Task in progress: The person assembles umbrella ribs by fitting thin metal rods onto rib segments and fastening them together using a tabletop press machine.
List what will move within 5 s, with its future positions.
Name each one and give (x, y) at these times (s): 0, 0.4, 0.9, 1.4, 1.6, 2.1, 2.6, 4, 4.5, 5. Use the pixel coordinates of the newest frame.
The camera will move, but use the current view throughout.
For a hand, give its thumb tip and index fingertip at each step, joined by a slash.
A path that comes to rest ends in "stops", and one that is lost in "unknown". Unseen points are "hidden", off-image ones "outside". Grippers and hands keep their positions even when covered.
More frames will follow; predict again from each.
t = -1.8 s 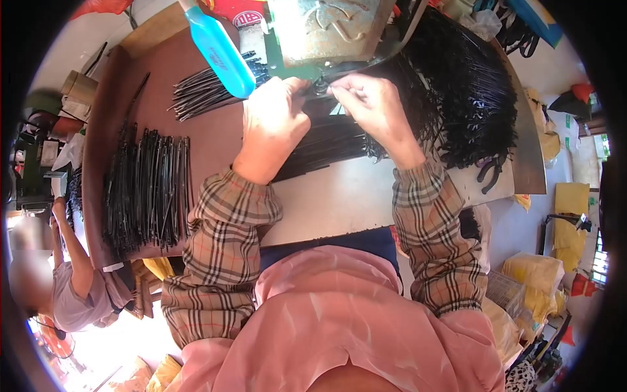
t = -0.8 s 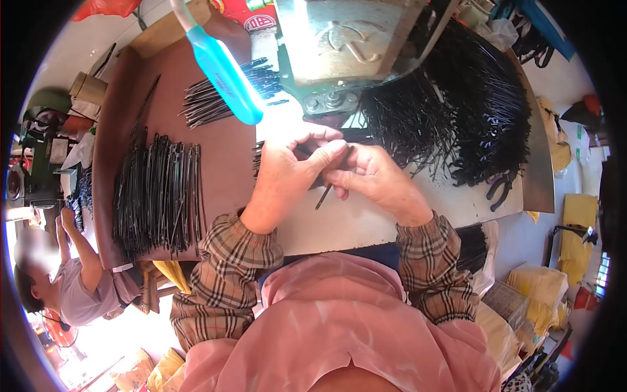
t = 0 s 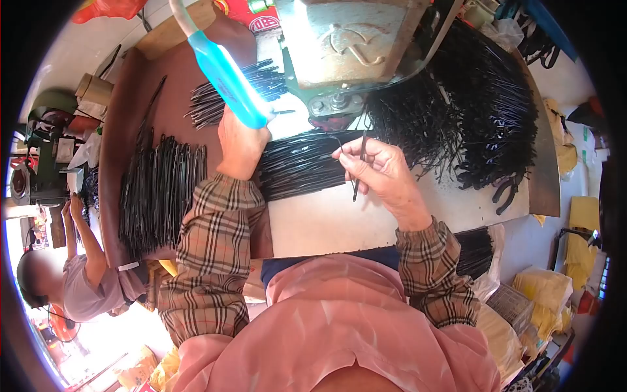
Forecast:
short black rib segment: (360, 167) (360, 136) (356, 140) (359, 135) (362, 127) (365, 124) (365, 127) (373, 107) (374, 108) (373, 102)
thin hooked wire link: (338, 144) (339, 111) (336, 114) (340, 111) (343, 103) (342, 103) (342, 105) hidden hidden hidden
black channel rib segment: hidden (318, 108) (321, 120) (323, 120) (325, 110) (332, 102) (333, 103) (329, 108) (329, 111) (330, 100)
left hand: (266, 115)/(265, 110) (311, 124)/(311, 113) (314, 135)/(317, 117) (322, 134)/(321, 114) (324, 121)/(323, 101) (312, 125)/(329, 100) (315, 124)/(330, 104) (316, 112)/(317, 111) (313, 120)/(314, 117) (319, 103)/(320, 101)
right hand: (344, 159)/(336, 158) (344, 128)/(337, 127) (340, 127)/(336, 129) (344, 122)/(336, 122) (347, 113)/(339, 114) (349, 110)/(342, 113) (351, 112)/(344, 116) (365, 96)/(363, 102) (365, 99)/(366, 104) (366, 91)/(366, 94)

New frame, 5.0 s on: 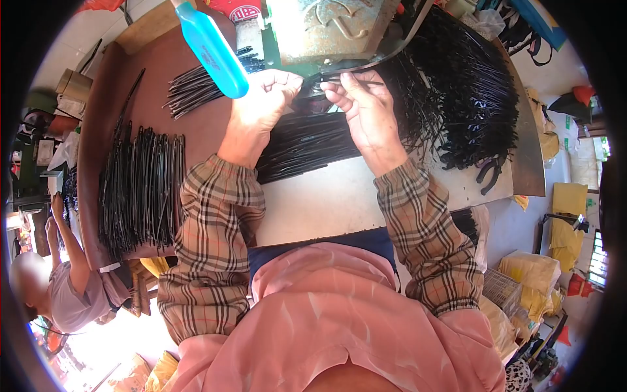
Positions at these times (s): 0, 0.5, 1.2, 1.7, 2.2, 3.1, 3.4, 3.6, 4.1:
short black rib segment: (355, 82) (358, 76) (357, 78) (357, 78) (359, 79) (321, 189) (309, 173) (306, 169) (298, 163)
black channel rib segment: (312, 80) (316, 72) (313, 72) (311, 71) (314, 73) (317, 179) (303, 165) (305, 161) (296, 150)
long thin black rod: hidden hidden hidden hidden hidden hidden hidden (336, 110) (330, 165)
left hand: (301, 84)/(301, 82) (304, 75)/(306, 72) (303, 77)/(304, 74) (303, 75)/(302, 80) (303, 71)/(301, 76) (291, 149)/(310, 137) (311, 141)/(304, 115) (312, 125)/(310, 108) (313, 120)/(312, 96)
right hand: (348, 72)/(348, 75) (354, 69)/(352, 71) (353, 69)/(349, 71) (352, 70)/(349, 71) (351, 71)/(351, 74) (455, 137)/(460, 129) (438, 122)/(435, 117) (359, 123)/(355, 113) (321, 107)/(319, 110)

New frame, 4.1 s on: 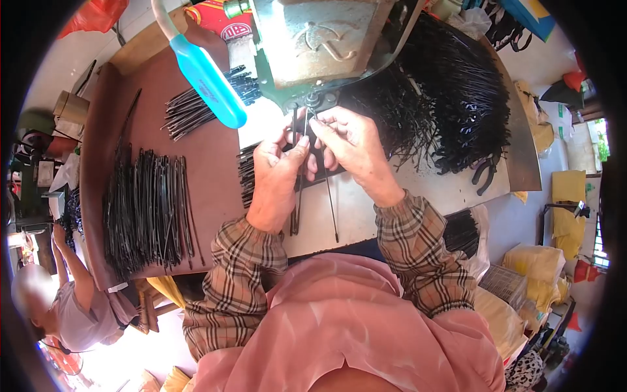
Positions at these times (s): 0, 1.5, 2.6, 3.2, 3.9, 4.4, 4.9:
short black rib segment: (297, 181) (302, 173) (296, 158) (299, 158) (304, 163) hidden hidden
black channel rib segment: (294, 169) (302, 159) (296, 143) (298, 144) (302, 149) hidden hidden
long thin black rod: (327, 181) (328, 171) (312, 165) (316, 163) (321, 168) hidden hidden
left hand: (309, 139)/(306, 114) (316, 121)/(316, 100) (308, 147)/(312, 145) (308, 144)/(315, 143) (311, 144)/(317, 144) (180, 209)/(171, 189) (284, 203)/(285, 198)
right hand: (316, 126)/(314, 128) (316, 103)/(317, 112) (309, 107)/(307, 111) (309, 108)/(309, 109) (309, 106)/(309, 112) (404, 149)/(407, 146) (415, 146)/(418, 143)

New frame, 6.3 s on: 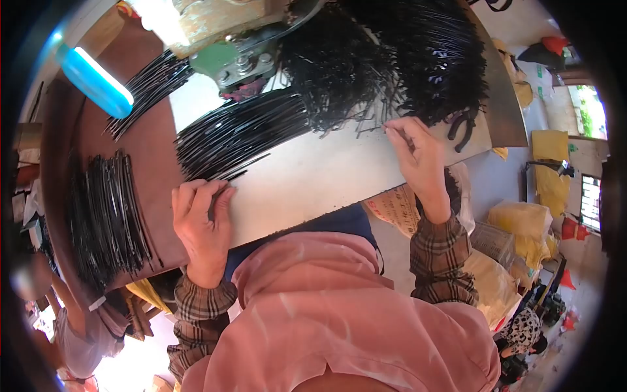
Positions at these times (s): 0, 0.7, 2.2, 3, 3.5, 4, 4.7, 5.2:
slim black metal rod: (231, 177) (218, 193) (258, 168) stops
thin hooked wire link: (372, 128) (263, 176) (304, 158) (236, 101) (238, 89) (244, 81) (246, 63) (245, 58)
short black rib segment: hidden hidden (194, 199) (215, 118) (223, 99) (225, 94) (229, 71) (229, 69)
left hand: (225, 191)/(222, 184) (208, 203)/(204, 196) (204, 201)/(188, 186) (220, 126)/(216, 115) (225, 114)/(222, 97) (223, 108)/(225, 88) (222, 82)/(225, 62) (219, 79)/(225, 60)
right hand: (392, 131)/(391, 126) (264, 184)/(264, 178) (287, 167)/(294, 170) (244, 104)/(244, 104) (247, 94)/(241, 90) (249, 90)/(248, 89) (248, 69)/(250, 70) (251, 64)/(248, 67)

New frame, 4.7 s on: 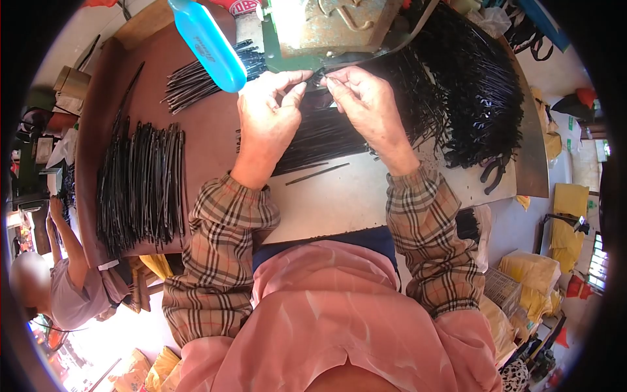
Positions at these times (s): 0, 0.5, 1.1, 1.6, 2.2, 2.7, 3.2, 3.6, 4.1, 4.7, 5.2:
thin hooked wire link: (326, 77) (326, 73) (325, 75) (330, 76) (340, 96) (325, 126) (333, 120) (316, 147) (322, 130) (324, 90) (324, 91)
short black rib segment: (310, 80) (309, 78) (311, 78) (315, 77) (284, 96) (277, 101) (318, 129) (324, 170) (336, 158) (345, 114) (342, 116)
left hand: (302, 88)/(308, 71) (298, 84)/(307, 68) (285, 87)/(301, 73) (291, 87)/(301, 72) (298, 103)/(299, 99) (293, 108)/(294, 107) (306, 128)/(312, 130) (312, 140)/(310, 142) (220, 79)/(222, 66) (303, 104)/(298, 83) (309, 108)/(305, 89)
right hand: (328, 83)/(327, 84) (331, 79)/(326, 81) (329, 84)/(326, 88) (334, 82)/(327, 89) (334, 112)/(329, 120) (329, 132)/(317, 136) (342, 124)/(334, 115) (317, 153)/(316, 159) (326, 142)/(316, 143) (330, 97)/(319, 98) (328, 100)/(320, 100)

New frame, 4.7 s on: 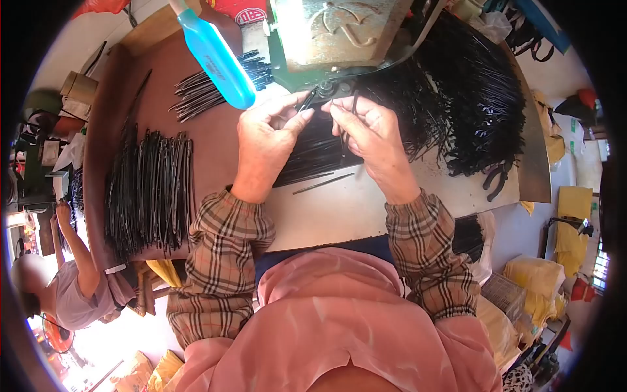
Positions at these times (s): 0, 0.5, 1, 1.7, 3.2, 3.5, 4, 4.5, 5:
short black rib segment: (350, 125) (347, 127) (346, 125) (352, 110) (362, 95) (363, 95) (362, 96) (368, 83) (370, 81)
black channel rib segment: (306, 101) (312, 106) (314, 106) (323, 89) (319, 99) (320, 99) (321, 99) (323, 80) (325, 77)
left hand: (309, 116)/(304, 95) (316, 120)/(311, 101) (316, 120)/(313, 101) (310, 120)/(316, 88) (302, 110)/(303, 106) (303, 110)/(304, 106) (306, 108)/(307, 106) (307, 88)/(310, 87) (313, 86)/(314, 81)
right hand: (335, 110)/(325, 110) (334, 112)/(325, 112) (334, 108)/(326, 109) (338, 96)/(334, 101) (352, 87)/(352, 91) (353, 87)/(354, 91) (355, 86)/(354, 91) (360, 75)/(358, 76) (363, 73)/(361, 74)

